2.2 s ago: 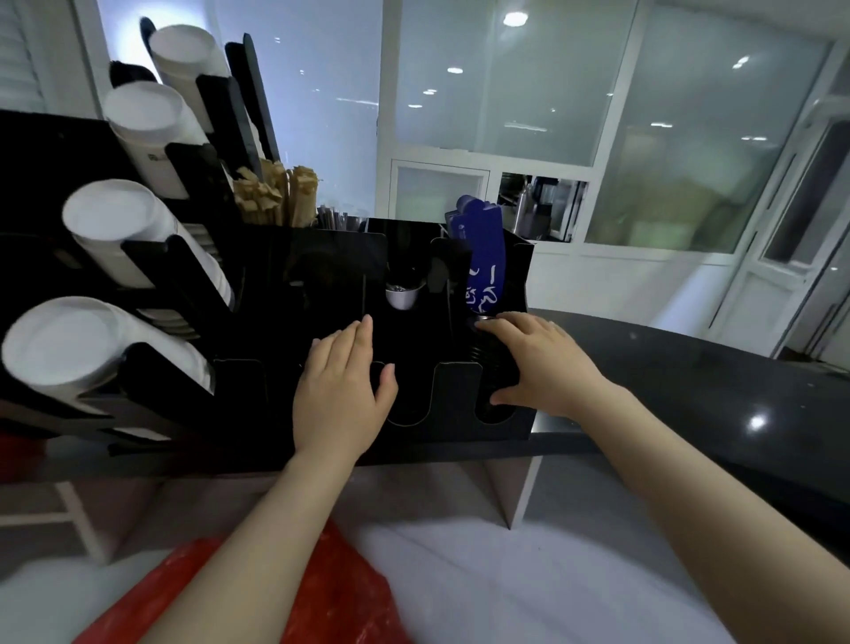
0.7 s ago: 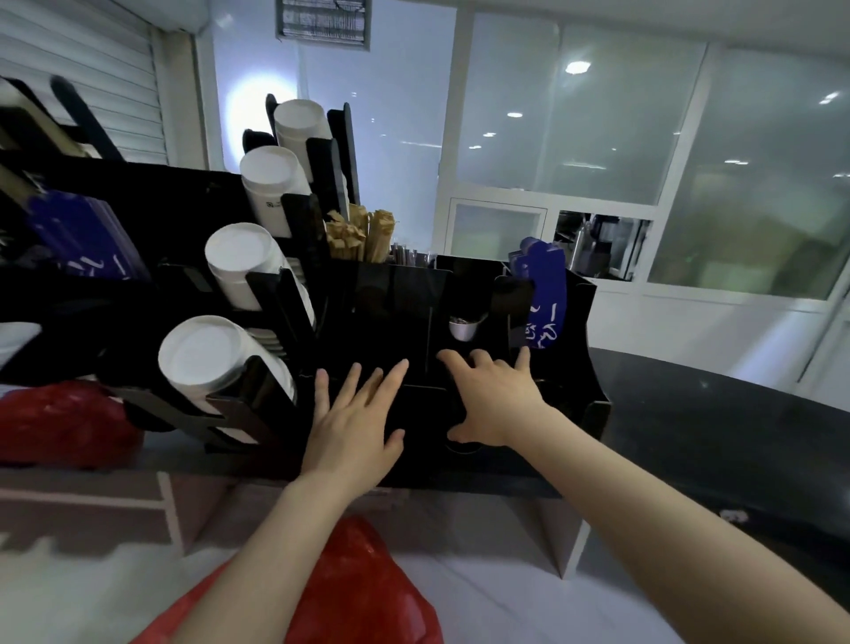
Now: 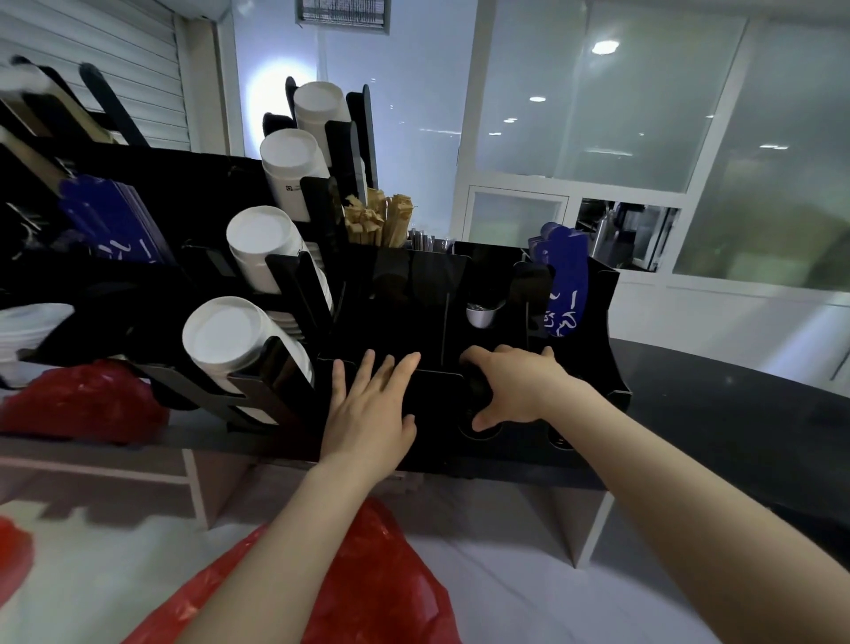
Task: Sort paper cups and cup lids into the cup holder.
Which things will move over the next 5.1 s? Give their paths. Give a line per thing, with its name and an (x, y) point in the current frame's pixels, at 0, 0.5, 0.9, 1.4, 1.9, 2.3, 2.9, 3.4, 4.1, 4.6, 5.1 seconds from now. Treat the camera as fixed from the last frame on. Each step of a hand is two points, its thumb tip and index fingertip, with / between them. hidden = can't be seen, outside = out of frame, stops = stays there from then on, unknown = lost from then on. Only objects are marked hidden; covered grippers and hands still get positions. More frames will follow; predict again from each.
stack of black cup lids: (478, 378) (480, 371) (487, 317) (385, 339) (383, 389) (381, 396) hidden hidden hidden hidden hidden
stack of black cup lids: hidden hidden hidden hidden hidden hidden (560, 378) (563, 393) (569, 353) (428, 315) (386, 379)
left hand: (410, 403)/(413, 338) (409, 405)/(412, 341) (409, 406)/(408, 336) (373, 496)/(363, 414) (353, 509)/(341, 435) (350, 503)/(341, 430) (409, 442)/(400, 370) (447, 419)/(445, 358) (450, 421)/(448, 357) (389, 450)/(366, 373) (366, 457)/(340, 380)
right hand: (469, 424)/(461, 354) (469, 401)/(462, 342) (473, 348)/(484, 286) (375, 373)/(380, 310) (368, 420)/(401, 390) (381, 395)/(392, 390) (550, 377)/(532, 347) (549, 427)/(545, 359) (564, 388)/(562, 327) (417, 354)/(427, 284) (367, 403)/(382, 349)

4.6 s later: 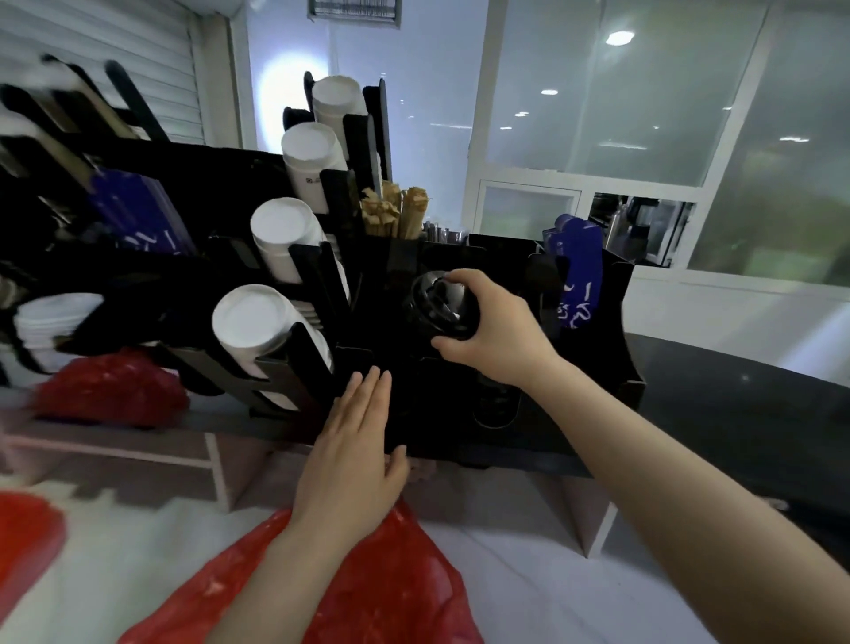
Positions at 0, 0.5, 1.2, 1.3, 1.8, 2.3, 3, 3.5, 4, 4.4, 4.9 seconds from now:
stack of black cup lids: (442, 305) (399, 369) (392, 370) stops
stack of black cup lids: hidden hidden hidden hidden hidden (490, 376) (489, 348) (499, 380) (463, 450) (445, 463) (476, 458)
small stack of black cup lids: hidden hidden hidden hidden hidden hidden hidden hidden (593, 403) (588, 386) (579, 382)
left hand: (405, 435)/(383, 360) (383, 441)/(358, 366) (406, 421)/(399, 355) (418, 410)/(410, 344) (435, 406)/(423, 327) (436, 401)/(413, 324) (421, 407)/(406, 341) (475, 405)/(474, 394) (444, 457)/(452, 453) (423, 471)/(430, 458) (455, 463)/(467, 448)
right hand: (433, 342)/(443, 273) (382, 391)/(397, 338) (426, 362)/(430, 304) (467, 375)/(472, 321) (490, 404)/(478, 365) (480, 406)/(474, 345) (485, 383)/(485, 313) (487, 425)/(497, 336) (470, 486)/(478, 408) (574, 399)/(582, 353) (561, 417)/(559, 355)

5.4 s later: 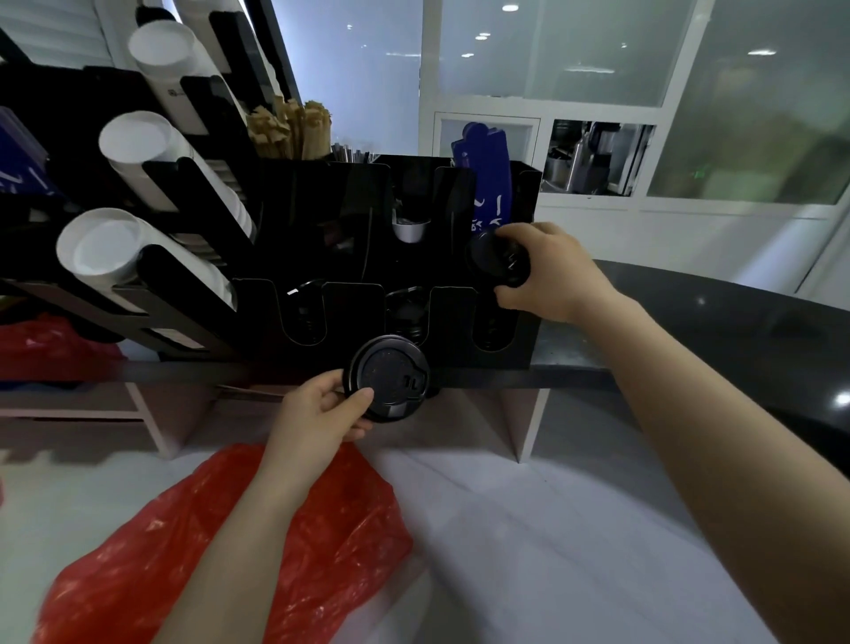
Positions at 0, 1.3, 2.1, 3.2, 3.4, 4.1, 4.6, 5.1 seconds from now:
stack of black cup lids: (388, 378) (342, 470) (319, 450) (280, 408) (271, 413) (141, 433) outside outside
small stack of black cup lids: (499, 259) (359, 471) hidden hidden hidden hidden hidden hidden
left hand: (370, 387)/(372, 371) (348, 472)/(337, 453) (318, 454)/(309, 436) (272, 410)/(266, 397) (264, 413)/(257, 400) (140, 433)/(134, 417) outside outside
right hand: (496, 291)/(497, 226) (349, 520)/(361, 435) (485, 354)/(482, 297) (380, 339)/(399, 255) (368, 351)/(384, 258) (298, 344)/(303, 323) (221, 384)/(233, 334) outside

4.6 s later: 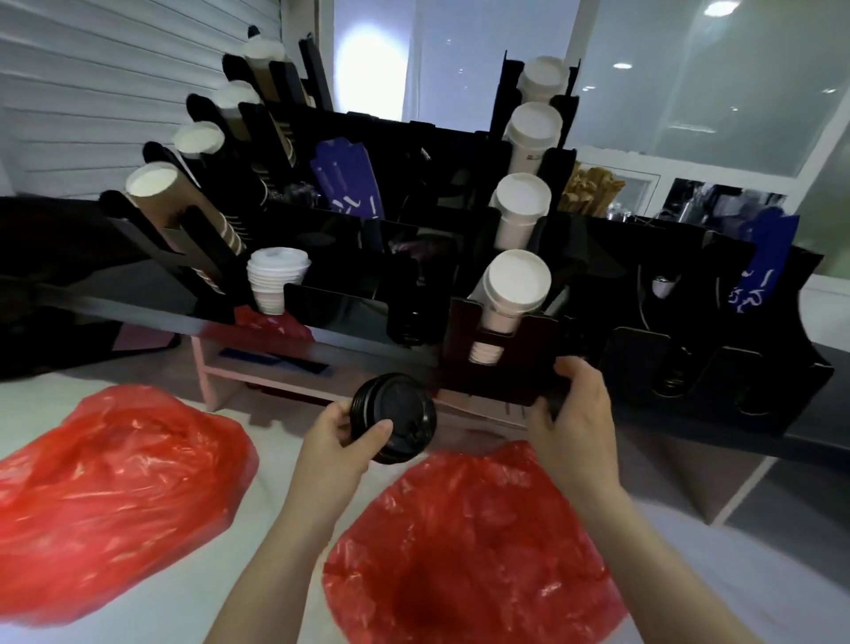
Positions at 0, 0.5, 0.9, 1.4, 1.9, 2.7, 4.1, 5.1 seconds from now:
stack of black cup lids: (393, 417) (357, 458) (328, 404) (383, 294) (409, 276) (406, 315) hidden hidden
left hand: (386, 419)/(378, 405) (360, 458)/(356, 432) (323, 403)/(326, 379) (333, 311)/(336, 258) (336, 338)/(349, 283) (332, 339)/(347, 292) (243, 329)/(235, 269) (254, 327)/(249, 270)
right hand: (541, 402)/(558, 361) (346, 507)/(341, 407) (316, 438)/(324, 362) (362, 323)/(389, 256) (402, 303)/(412, 234) (398, 333)/(405, 284) (262, 278)/(265, 247) (274, 274)/(276, 258)

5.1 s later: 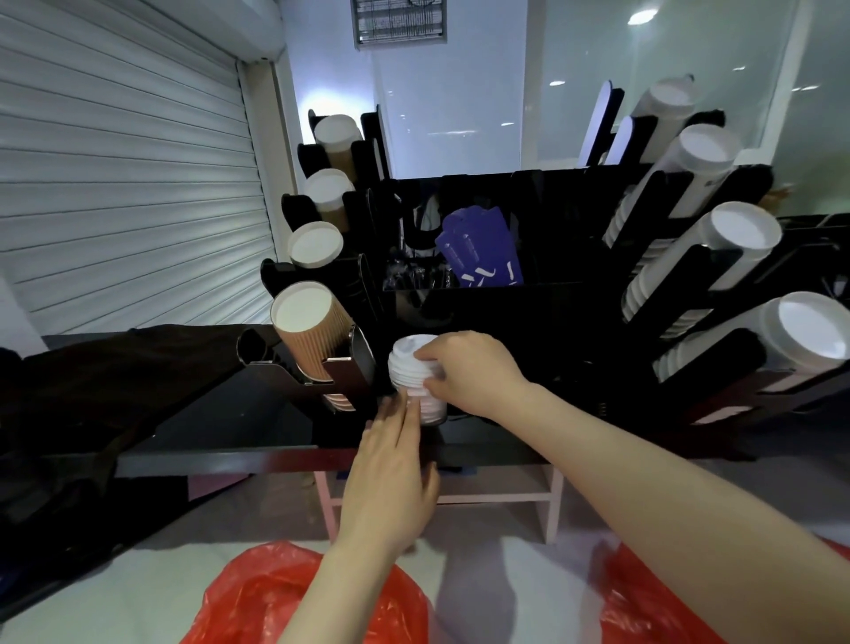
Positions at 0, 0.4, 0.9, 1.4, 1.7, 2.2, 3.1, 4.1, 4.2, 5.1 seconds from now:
small stack of white cup lids: (416, 357) (415, 355) (414, 356) (474, 301) (499, 352) (497, 374) hidden hidden hidden (507, 377)
small stack of white cup lids: hidden hidden hidden (421, 368) (421, 368) (421, 368) (415, 376) (499, 359) (499, 369) (507, 366)
left hand: (435, 451)/(413, 381) (435, 459)/(423, 396) (429, 467)/(424, 420) (428, 444)/(420, 378) (444, 410)/(437, 346) (440, 411)/(442, 361) (427, 460)/(426, 401) (438, 432)/(432, 368) (435, 434)/(424, 365) (459, 451)/(441, 378)
right hand: (430, 378)/(418, 356) (427, 374)/(414, 348) (424, 377)/(412, 347) (485, 322)/(483, 288) (510, 364)/(497, 335) (520, 369)/(499, 383) (418, 380)/(409, 363) (515, 365)/(500, 350) (514, 365)/(493, 362) (537, 417)/(520, 376)

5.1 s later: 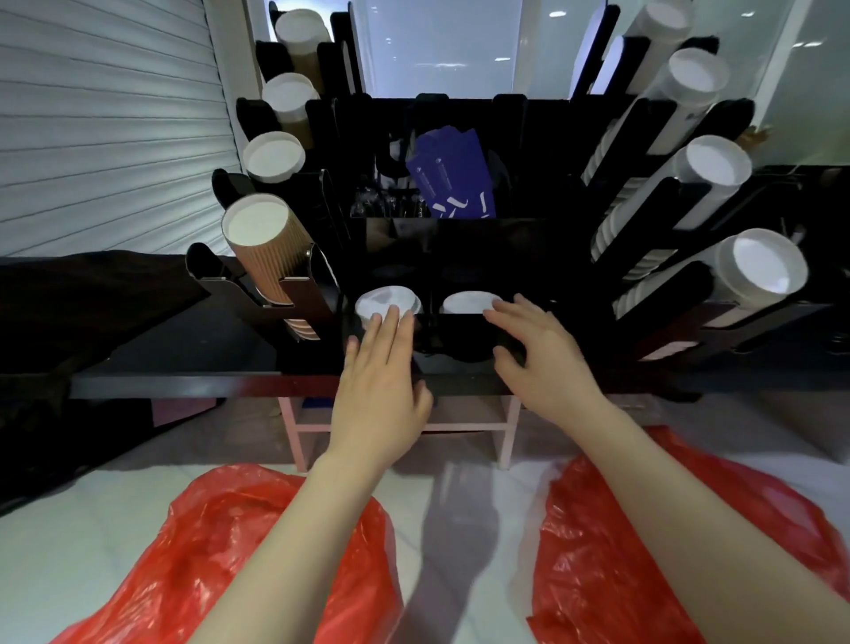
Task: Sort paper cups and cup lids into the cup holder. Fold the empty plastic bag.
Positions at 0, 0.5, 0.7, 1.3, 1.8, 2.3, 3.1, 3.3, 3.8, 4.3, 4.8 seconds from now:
red plastic bag: (671, 544) (671, 544) (671, 544) (669, 567) (665, 552) (709, 558) (814, 639) (820, 639) (800, 576) (767, 593) (760, 597)
left hand: (420, 376)/(405, 306) (530, 539)/(522, 475) (560, 582)/(542, 526) outside outside outside/(584, 643) outside outside outside outside (797, 633)/(725, 562)
right hand: (498, 347)/(485, 309) (654, 602)/(637, 567) outside/(688, 594) outside/(709, 628) outside outside outside outside outside outside outside

